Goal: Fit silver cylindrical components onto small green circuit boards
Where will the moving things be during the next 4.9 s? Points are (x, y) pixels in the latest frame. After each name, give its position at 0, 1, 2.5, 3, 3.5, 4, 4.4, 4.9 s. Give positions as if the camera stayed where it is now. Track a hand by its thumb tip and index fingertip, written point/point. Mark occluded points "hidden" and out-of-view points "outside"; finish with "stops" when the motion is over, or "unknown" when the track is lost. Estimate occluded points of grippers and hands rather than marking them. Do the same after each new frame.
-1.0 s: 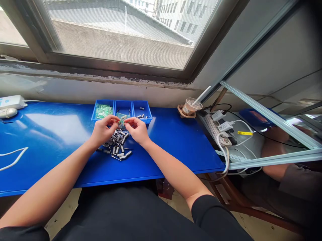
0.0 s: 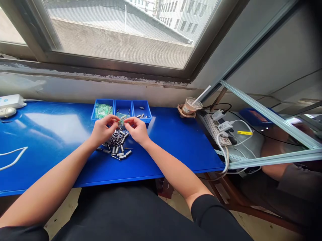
small clear bag of green circuit boards: (122, 120) (122, 120) (121, 123) (121, 123) (121, 123) (121, 123) (121, 123) (115, 115)
left hand: (118, 123)/(119, 121) (118, 123)/(119, 122) (118, 124)/(120, 123) (118, 124)/(120, 123) (118, 124)/(120, 123) (118, 124)/(120, 123) (118, 124)/(120, 123) (108, 115)/(110, 114)
right hand: (123, 123)/(123, 123) (124, 124)/(123, 123) (123, 125)/(122, 125) (123, 125)/(121, 125) (123, 125)/(121, 125) (122, 125)/(121, 125) (122, 126)/(121, 126) (120, 132)/(117, 132)

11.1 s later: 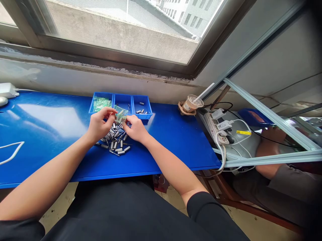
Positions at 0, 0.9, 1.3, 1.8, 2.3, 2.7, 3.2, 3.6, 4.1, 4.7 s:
small clear bag of green circuit boards: (120, 114) (120, 115) (120, 115) (120, 116) (121, 119) (122, 120) stops
left hand: (114, 115)/(116, 114) (113, 115)/(116, 114) (113, 115)/(116, 114) (113, 115)/(116, 114) (116, 118)/(119, 117) (117, 119)/(120, 118) stops

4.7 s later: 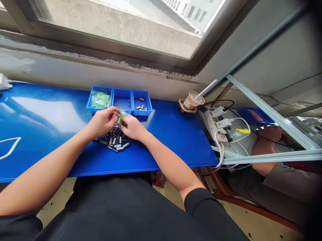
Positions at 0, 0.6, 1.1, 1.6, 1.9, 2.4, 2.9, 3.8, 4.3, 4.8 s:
small clear bag of green circuit boards: (121, 117) (121, 118) (121, 118) (121, 118) (121, 118) (120, 118) (120, 118) (120, 110) (120, 111) (108, 100)
left hand: (117, 116)/(120, 115) (117, 116)/(120, 115) (117, 117)/(120, 115) (117, 116)/(120, 115) (117, 116)/(120, 115) (117, 117)/(120, 115) (117, 117)/(120, 115) (113, 109)/(116, 110) (113, 111)/(116, 111) (98, 101)/(98, 95)
right hand: (120, 125)/(121, 127) (119, 125)/(122, 127) (120, 125)/(122, 127) (120, 125)/(122, 127) (120, 125)/(122, 127) (121, 125)/(121, 127) (120, 125)/(121, 128) (157, 140)/(147, 150) unknown

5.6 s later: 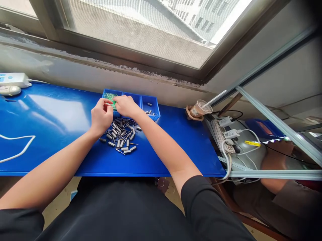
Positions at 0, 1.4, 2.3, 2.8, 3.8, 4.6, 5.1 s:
left hand: (109, 107)/(111, 104) (129, 121)/(132, 115) (129, 117)/(127, 120) (129, 117)/(125, 121) (129, 116)/(125, 121) (128, 115)/(122, 122) (129, 122)/(129, 117)
right hand: (117, 102)/(113, 104) (133, 121)/(133, 122) (128, 118)/(125, 115) (128, 118)/(124, 115) (127, 119)/(124, 115) (126, 119)/(125, 117) (128, 117)/(129, 113)

